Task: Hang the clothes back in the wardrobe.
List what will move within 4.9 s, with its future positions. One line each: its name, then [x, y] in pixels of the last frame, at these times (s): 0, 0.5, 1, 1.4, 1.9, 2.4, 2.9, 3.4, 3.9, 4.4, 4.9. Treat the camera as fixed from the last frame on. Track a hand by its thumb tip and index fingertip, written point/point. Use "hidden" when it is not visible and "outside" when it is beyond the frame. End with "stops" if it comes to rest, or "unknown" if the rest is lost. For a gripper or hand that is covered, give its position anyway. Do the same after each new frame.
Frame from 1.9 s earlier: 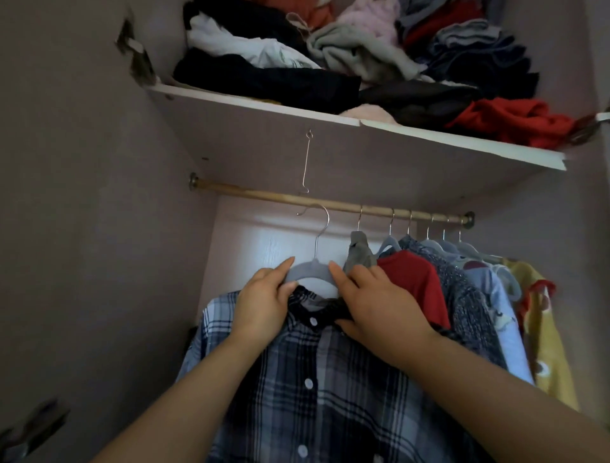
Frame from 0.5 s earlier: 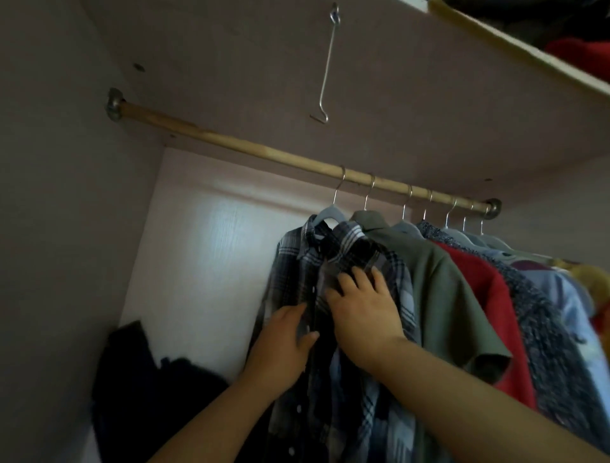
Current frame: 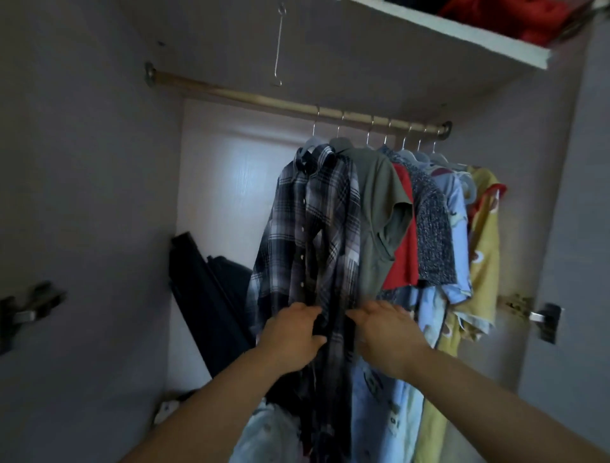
left hand: [328, 332]/[327, 305] outside unknown
right hand: [354, 333]/[341, 305] outside unknown

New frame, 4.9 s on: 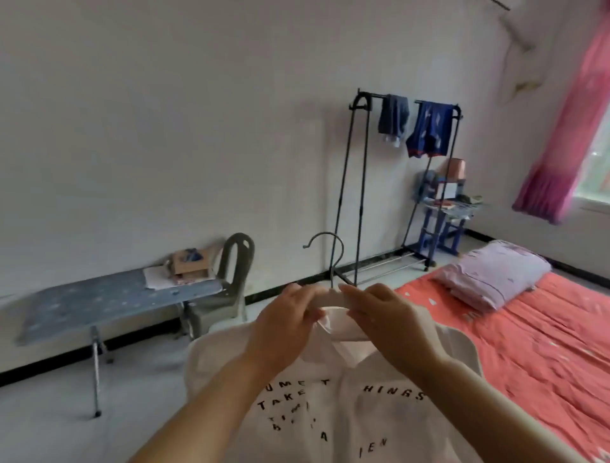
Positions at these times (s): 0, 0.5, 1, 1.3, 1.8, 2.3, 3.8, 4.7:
white lettered shirt on hanger: [338, 410] [7, 331] outside outside hidden hidden hidden hidden
left hand: [322, 306]/[328, 283] outside outside outside unknown
right hand: [346, 317]/[343, 281] outside outside outside unknown

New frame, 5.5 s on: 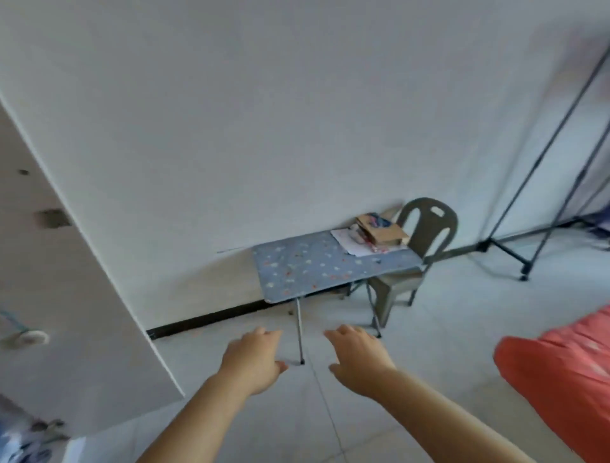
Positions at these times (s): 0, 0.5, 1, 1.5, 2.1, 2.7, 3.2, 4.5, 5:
left hand: [292, 355]/[283, 324] outside outside unknown
right hand: [328, 356]/[326, 330] outside unknown

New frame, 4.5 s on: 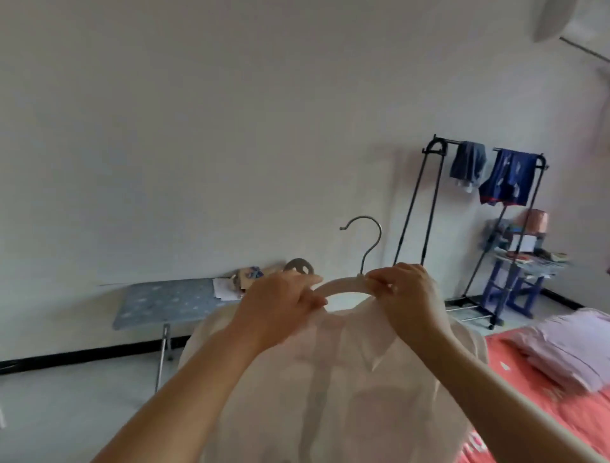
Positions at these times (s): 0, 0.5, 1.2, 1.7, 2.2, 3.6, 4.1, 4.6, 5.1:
plain white shirt on hanger: [329, 391] [143, 323] outside outside outside hidden hidden hidden hidden
left hand: [327, 289]/[328, 273] [90, 234]/[84, 226] outside outside outside unknown
right hand: [367, 274]/[361, 271] [165, 240]/[161, 205] outside outside outside unknown

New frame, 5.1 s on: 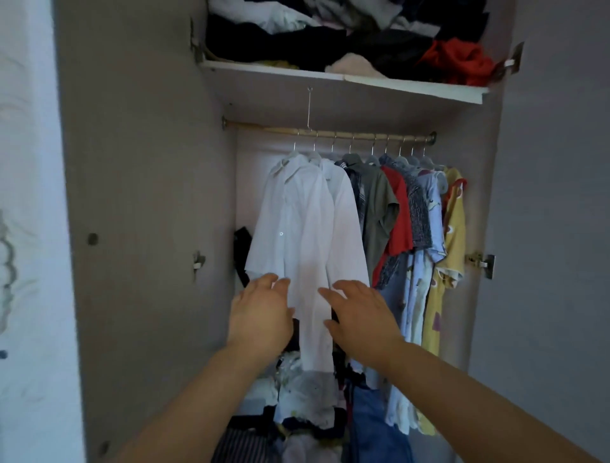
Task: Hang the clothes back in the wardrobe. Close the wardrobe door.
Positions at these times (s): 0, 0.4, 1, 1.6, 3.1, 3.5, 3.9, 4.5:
white patterned wardrobe door: [129, 239] [129, 239] [120, 186] [239, 192] [284, 207] [307, 203] stops
white patterned wardrobe door: [551, 239] [551, 239] [551, 239] [551, 239] [551, 239] [551, 239] [551, 239] [596, 215]
left hand: [292, 294]/[288, 263] [149, 214]/[132, 150] [135, 263]/[78, 192] [311, 300]/[297, 255] [341, 267]/[342, 248] [393, 271]/[395, 250] [580, 282]/[581, 260] outside
right hand: [330, 345]/[327, 305] [239, 218]/[248, 174] [19, 153]/[35, 113] [281, 209]/[290, 208] [335, 222]/[336, 206] [390, 224]/[391, 210] outside outside

